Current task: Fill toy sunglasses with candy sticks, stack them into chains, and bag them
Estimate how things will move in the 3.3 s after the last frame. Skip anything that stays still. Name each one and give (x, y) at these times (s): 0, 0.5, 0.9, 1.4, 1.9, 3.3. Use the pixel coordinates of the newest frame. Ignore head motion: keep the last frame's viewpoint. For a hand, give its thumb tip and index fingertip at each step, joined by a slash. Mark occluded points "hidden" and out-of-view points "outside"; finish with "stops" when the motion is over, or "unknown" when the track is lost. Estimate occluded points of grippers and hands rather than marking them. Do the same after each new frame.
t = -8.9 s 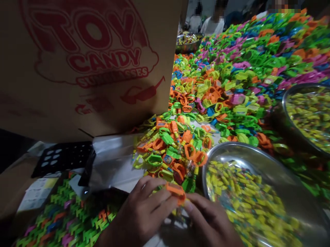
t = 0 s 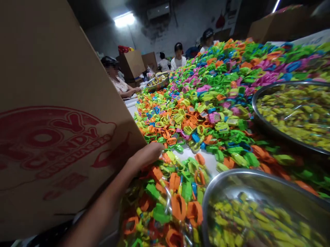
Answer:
green plastic toy watch: hidden hidden (172, 199) outside outside outside
left hand: (160, 151)/(163, 156) (162, 141)/(164, 146) (165, 200)/(169, 196) outside outside outside

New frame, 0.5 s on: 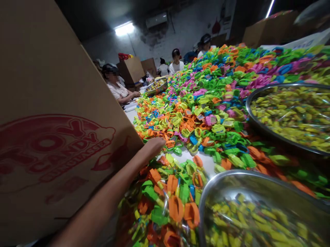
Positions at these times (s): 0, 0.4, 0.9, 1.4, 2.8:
green plastic toy watch: hidden (167, 200) outside outside outside
left hand: (160, 145)/(162, 149) (161, 201)/(164, 197) outside outside outside

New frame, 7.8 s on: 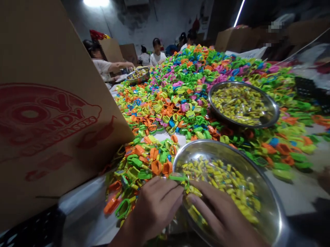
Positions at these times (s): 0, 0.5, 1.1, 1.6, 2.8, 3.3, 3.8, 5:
green plastic toy watch: (178, 180) (177, 194) (175, 195) hidden hidden hidden hidden hidden
yellow wrapped candy stick: (194, 191) (192, 204) (192, 214) hidden hidden hidden hidden hidden
yellow plastic toy watch: hidden hidden hidden hidden hidden hidden (179, 145) (173, 198)
left hand: (180, 192)/(185, 193) (178, 208)/(184, 208) (178, 213)/(180, 213) (144, 199)/(148, 197) (165, 136)/(164, 141) (173, 131)/(171, 130) (177, 143)/(179, 145) (162, 203)/(171, 193)
right hand: (190, 196)/(183, 182) (186, 202)/(181, 207) (183, 201)/(182, 201) (198, 191)/(197, 184) unknown

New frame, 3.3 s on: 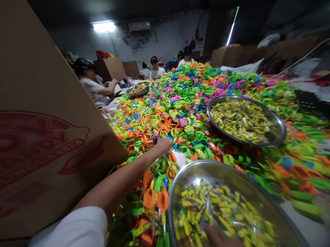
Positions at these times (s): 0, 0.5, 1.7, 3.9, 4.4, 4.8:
yellow plastic toy watch: hidden (175, 174) outside hidden hidden hidden
green plastic toy watch: hidden hidden hidden hidden (167, 178) outside
left hand: (171, 148)/(169, 147) (172, 172)/(174, 173) outside (187, 150)/(190, 153) (164, 177)/(167, 178) outside

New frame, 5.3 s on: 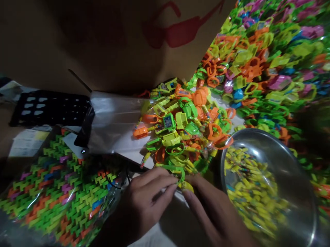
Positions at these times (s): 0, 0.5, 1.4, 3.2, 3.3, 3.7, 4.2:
green plastic toy watch: (174, 172) (179, 168) (193, 143) hidden hidden hidden hidden
yellow wrapped candy stick: (187, 187) (193, 185) hidden hidden hidden hidden hidden
yellow plastic toy watch: hidden hidden hidden hidden hidden (300, 91) (187, 160)
left hand: (172, 184)/(180, 184) (176, 186)/(183, 184) (192, 158)/(201, 151) (251, 123)/(260, 120) (258, 119)/(265, 114) (296, 99)/(283, 110) (183, 169)/(188, 170)
right hand: (189, 193)/(175, 179) (193, 190)/(179, 175) (254, 171)/(234, 162) unknown

